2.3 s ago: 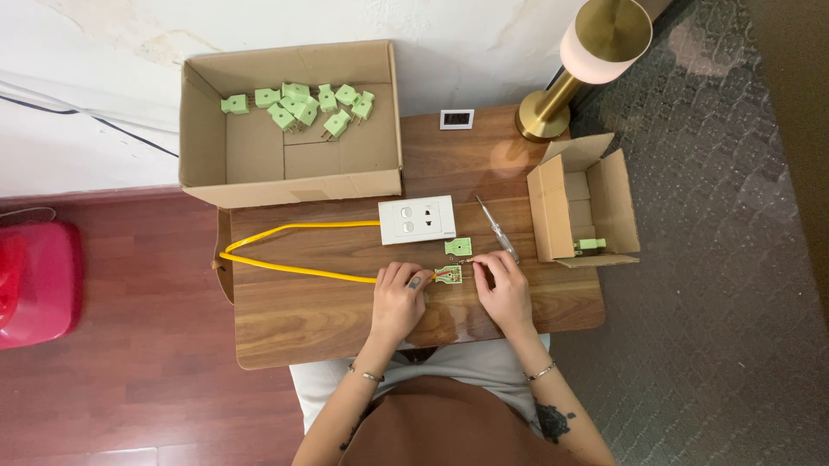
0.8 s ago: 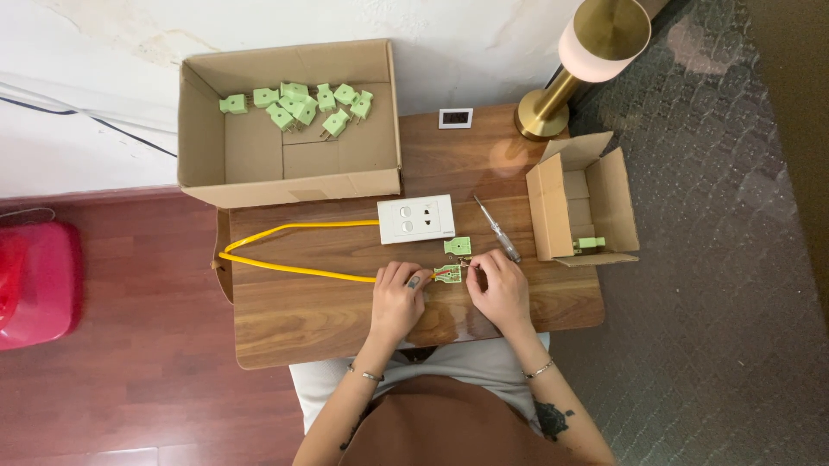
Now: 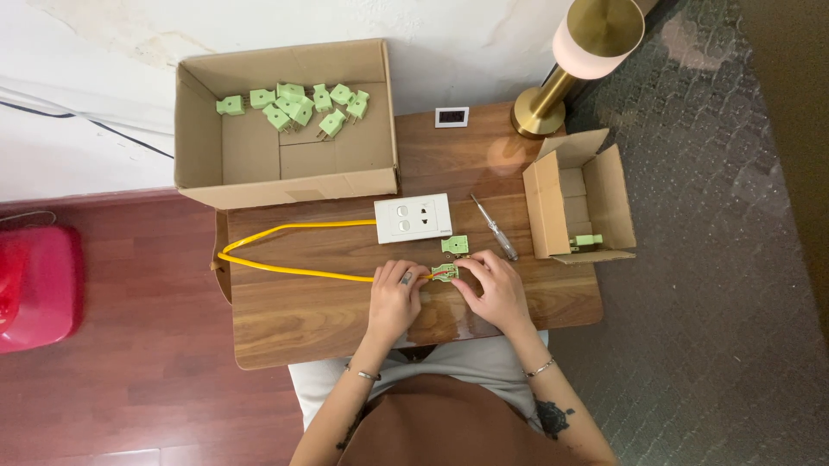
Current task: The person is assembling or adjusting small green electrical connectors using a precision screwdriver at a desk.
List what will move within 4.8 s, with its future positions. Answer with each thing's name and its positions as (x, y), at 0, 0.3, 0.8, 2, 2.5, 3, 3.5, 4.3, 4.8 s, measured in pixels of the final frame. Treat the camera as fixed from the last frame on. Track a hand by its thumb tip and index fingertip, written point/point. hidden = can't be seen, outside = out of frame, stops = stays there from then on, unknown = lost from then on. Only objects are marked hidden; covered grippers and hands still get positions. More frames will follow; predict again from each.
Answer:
left hand: (425, 276)/(426, 276) (410, 269)/(412, 268) (412, 251)/(416, 250) (407, 256)/(407, 246) (449, 284)/(442, 265) stops
right hand: (454, 281)/(455, 265) (454, 280)/(456, 265) (453, 281)/(456, 265) (454, 281)/(455, 266) (471, 266)/(470, 264) (469, 267)/(469, 265) (472, 267)/(472, 267) (462, 276)/(462, 275) (461, 274)/(461, 272)

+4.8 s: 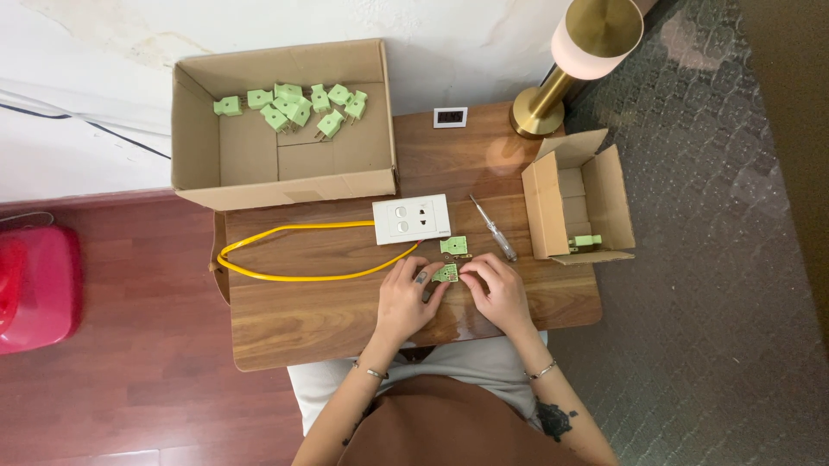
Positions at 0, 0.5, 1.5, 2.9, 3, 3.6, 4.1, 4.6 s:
right hand: (461, 275)/(461, 273) (470, 262)/(469, 261) (465, 269)/(462, 269) (364, 299)/(363, 295) (362, 293)/(360, 289) (405, 300)/(402, 296) (366, 335)/(365, 332) (403, 366)/(403, 362)

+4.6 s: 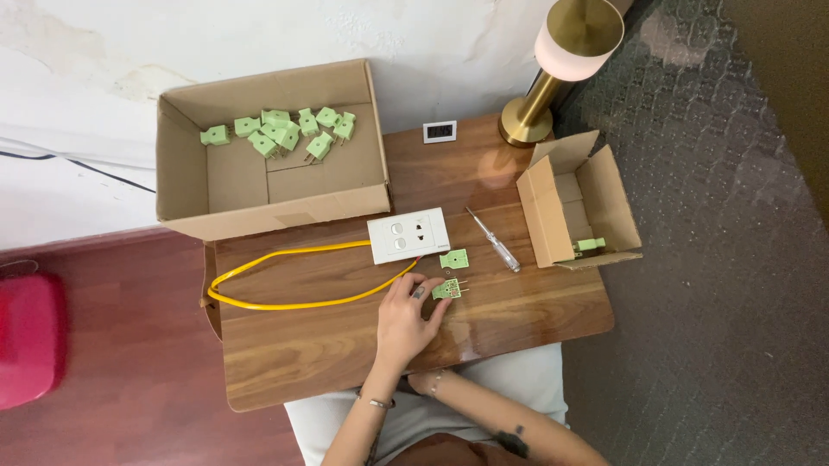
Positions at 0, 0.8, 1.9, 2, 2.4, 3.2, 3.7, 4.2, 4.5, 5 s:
green plug cover: (455, 259) (450, 259) (463, 259) (463, 260) (463, 261) (446, 287) stops
left hand: (448, 300)/(442, 284) (444, 299)/(439, 283) (444, 297)/(440, 281) (444, 297)/(440, 282) (444, 299)/(440, 282) (441, 301)/(435, 265) (440, 301)/(438, 267) (444, 297)/(434, 290) stops
right hand: (409, 392)/(408, 389) (456, 271)/(450, 257) (466, 264)/(464, 248) (465, 266)/(464, 248) (463, 269)/(461, 245) (446, 296)/(446, 279) (446, 296)/(445, 278) (447, 300)/(446, 281) (451, 293)/(451, 286) (451, 294)/(457, 291)

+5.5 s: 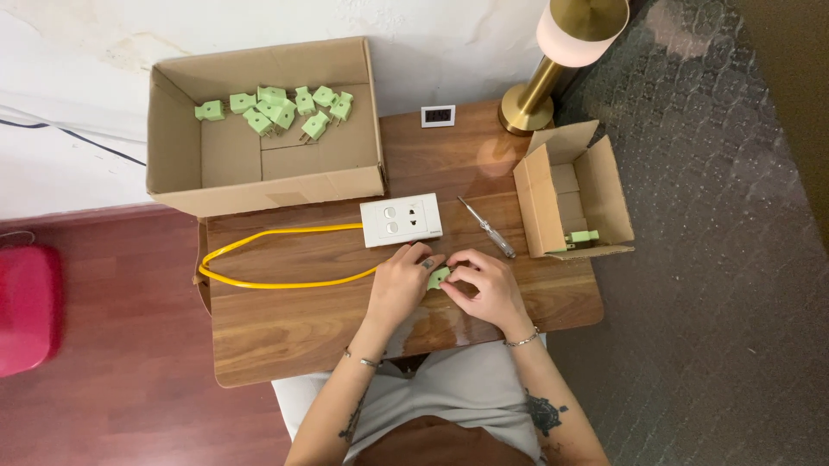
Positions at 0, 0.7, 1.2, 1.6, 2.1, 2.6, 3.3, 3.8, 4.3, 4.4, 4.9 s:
green plug base: (439, 277) (438, 278) (440, 276) (442, 275) (441, 275) (440, 276) (441, 278) (440, 277) (441, 280) (438, 277) (433, 259)
green plug cover: (439, 278) (438, 280) (442, 277) (442, 277) (442, 276) (441, 277) (442, 279) (440, 278) (442, 282) (440, 278) (433, 259)
left hand: (428, 262)/(436, 266) (423, 263)/(420, 266) (429, 277)/(427, 274) (431, 282)/(430, 279) (432, 285)/(431, 278) (431, 290)/(430, 283) (430, 286)/(431, 284) (427, 284)/(428, 284) (427, 288)/(436, 279) (427, 288)/(433, 276) (433, 271)/(433, 261)
right hand: (443, 283)/(451, 283) (444, 287)/(450, 282) (445, 286)/(444, 267) (445, 287)/(443, 258) (445, 287)/(442, 258) (445, 287)/(441, 258) (444, 288)/(440, 260) (442, 289)/(437, 261) (446, 289)/(446, 257) (453, 282)/(449, 256) (452, 267)/(448, 262)

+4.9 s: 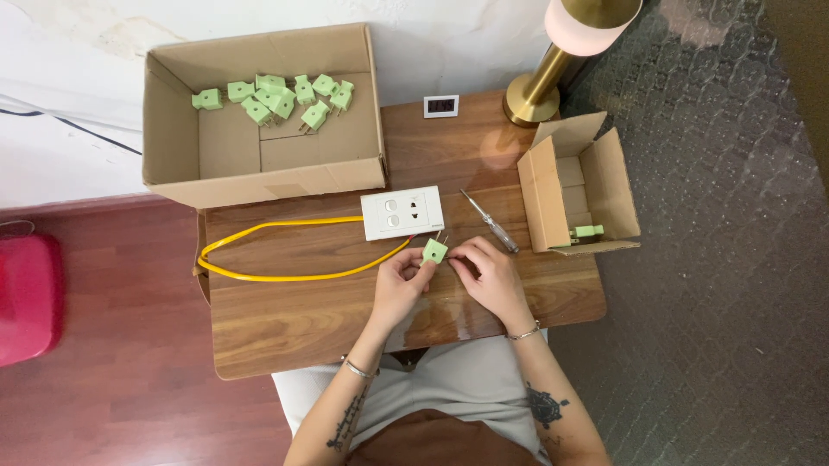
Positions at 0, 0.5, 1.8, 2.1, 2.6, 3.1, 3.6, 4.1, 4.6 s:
right hand: (453, 261)/(449, 256) (451, 259)/(448, 256) (451, 259)/(452, 260) (452, 259)/(452, 261) (453, 259)/(452, 261) (451, 264)/(450, 263) (452, 263)/(450, 261) (454, 261)/(449, 263) (480, 246)/(474, 238)

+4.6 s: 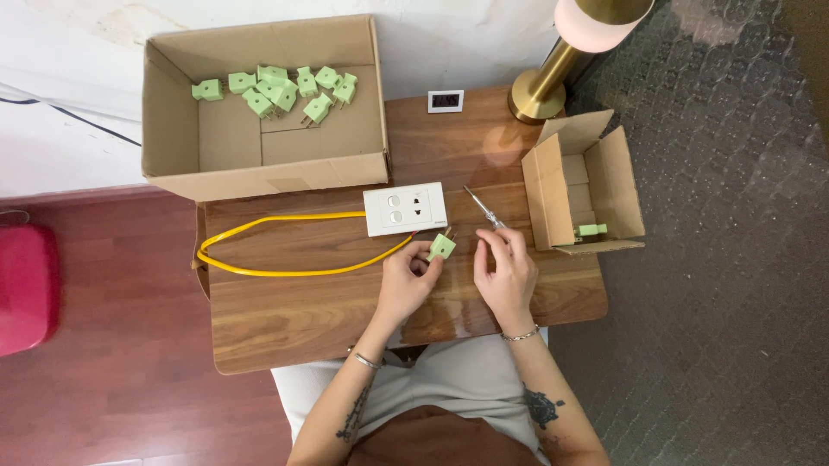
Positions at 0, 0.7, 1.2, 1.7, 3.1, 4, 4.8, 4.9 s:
clear-handled screwdriver: (494, 219) (489, 231) (481, 275) (476, 272) stops
right hand: (483, 243)/(477, 235) (498, 248)/(497, 240) (496, 289)/(489, 280) (492, 287)/(484, 280) (480, 285)/(492, 278) (480, 280)/(485, 265) stops

